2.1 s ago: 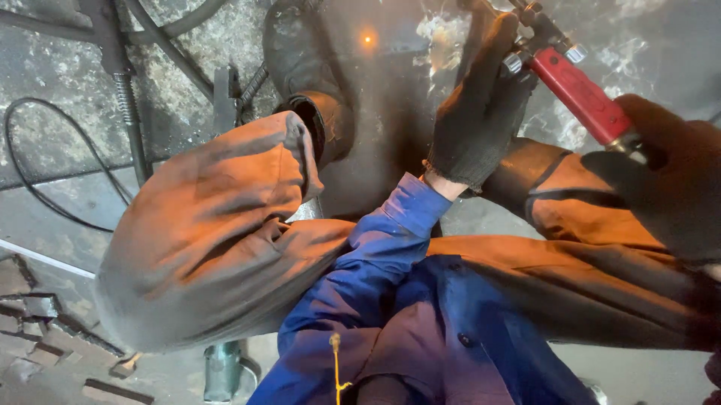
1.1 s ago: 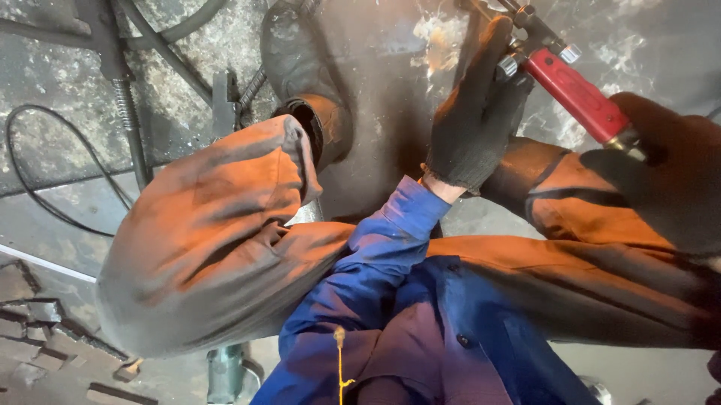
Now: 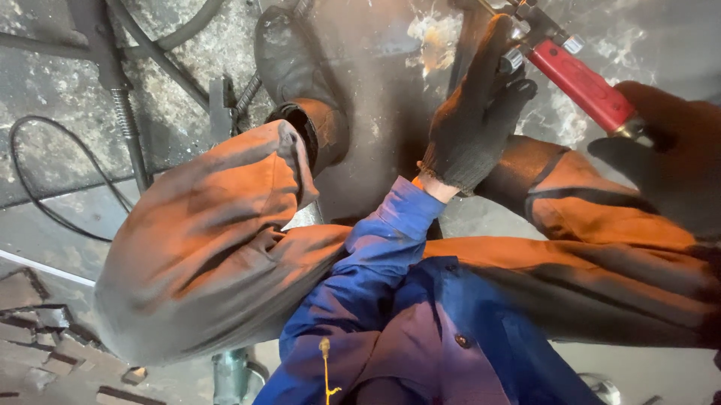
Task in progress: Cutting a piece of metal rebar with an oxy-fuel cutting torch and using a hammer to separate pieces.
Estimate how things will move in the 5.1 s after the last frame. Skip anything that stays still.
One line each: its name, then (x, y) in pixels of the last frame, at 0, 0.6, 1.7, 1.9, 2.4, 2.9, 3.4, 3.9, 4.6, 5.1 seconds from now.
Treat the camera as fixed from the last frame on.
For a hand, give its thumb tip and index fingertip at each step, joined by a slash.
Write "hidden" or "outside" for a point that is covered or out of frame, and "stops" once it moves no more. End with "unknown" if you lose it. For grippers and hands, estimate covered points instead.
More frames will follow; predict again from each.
red-handled oxy-fuel cutting torch: (568, 74) (570, 73) (572, 76) (573, 75) (576, 74) stops
left hand: (525, 93)/(499, 31) (525, 97)/(503, 34) (523, 99)/(510, 38) (523, 103)/(512, 38) (524, 104)/(512, 38) (528, 106)/(514, 40) stops
right hand: (605, 144)/(598, 106) (607, 143)/(601, 109) (608, 148)/(604, 112) (610, 148)/(605, 120) (614, 151)/(609, 117) (616, 149)/(606, 113) (613, 146)/(606, 110) (614, 149)/(609, 102) (614, 144)/(610, 113) (614, 147)/(611, 119)

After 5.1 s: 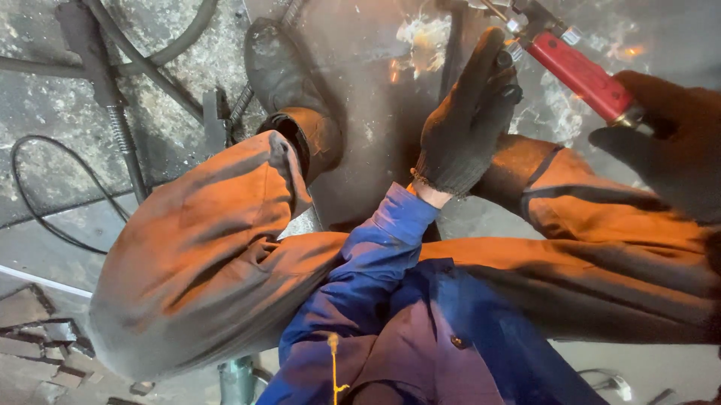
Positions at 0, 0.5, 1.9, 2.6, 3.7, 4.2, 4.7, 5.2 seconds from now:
red-handled oxy-fuel cutting torch: (566, 65) (568, 66) (572, 62) stops
left hand: (511, 100)/(496, 44) (516, 102)/(495, 45) (517, 106)/(499, 44) (520, 106)/(500, 47) (523, 110)/(504, 48) (524, 111)/(505, 52) (521, 110)/(506, 52) (517, 110)/(500, 51)
right hand: (604, 141)/(600, 113) (605, 139)/(603, 118) (607, 138)/(601, 104) (608, 139)/(603, 111) (612, 139)/(603, 96) (612, 138)/(608, 107) (615, 139)/(609, 109) (614, 141)/(612, 115)

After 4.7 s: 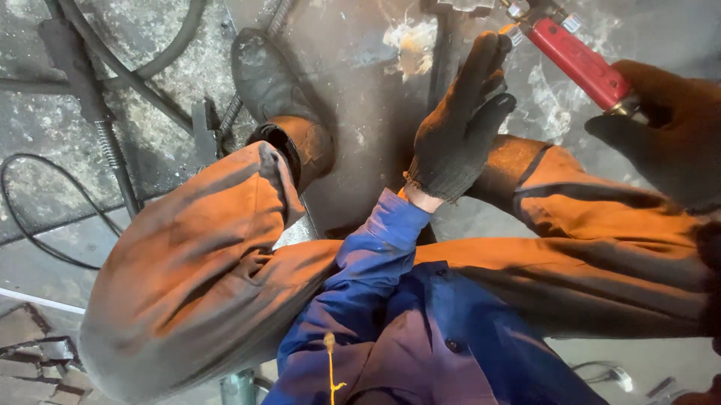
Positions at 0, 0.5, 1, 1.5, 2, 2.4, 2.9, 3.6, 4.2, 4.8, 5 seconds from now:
right hand: (603, 130)/(595, 100) (602, 132)/(599, 106) (602, 131)/(597, 107) (604, 128)/(599, 98) (604, 126)/(602, 101) (608, 123)/(598, 87) (603, 122)/(600, 82) (609, 120)/(605, 95) (600, 118)/(597, 103) (611, 123)/(603, 93) (607, 118)/(602, 91)

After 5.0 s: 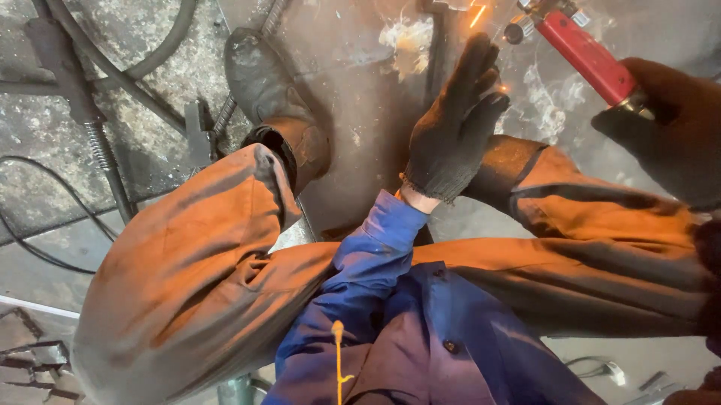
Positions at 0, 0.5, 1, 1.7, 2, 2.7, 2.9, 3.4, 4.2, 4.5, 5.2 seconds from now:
red-handled oxy-fuel cutting torch: (575, 47) (580, 45) (581, 44) (581, 43) (582, 43) (587, 41) (588, 40) (588, 40) (586, 43) stops
right hand: (604, 121)/(599, 93) (610, 125)/(602, 86) (614, 121)/(605, 91) (612, 119)/(608, 93) (609, 114)/(610, 98) (612, 112)/(610, 100) (610, 113)/(609, 96) (616, 110)/(613, 99) (608, 113)/(616, 117) (611, 118)/(617, 114) (614, 121)/(612, 106)

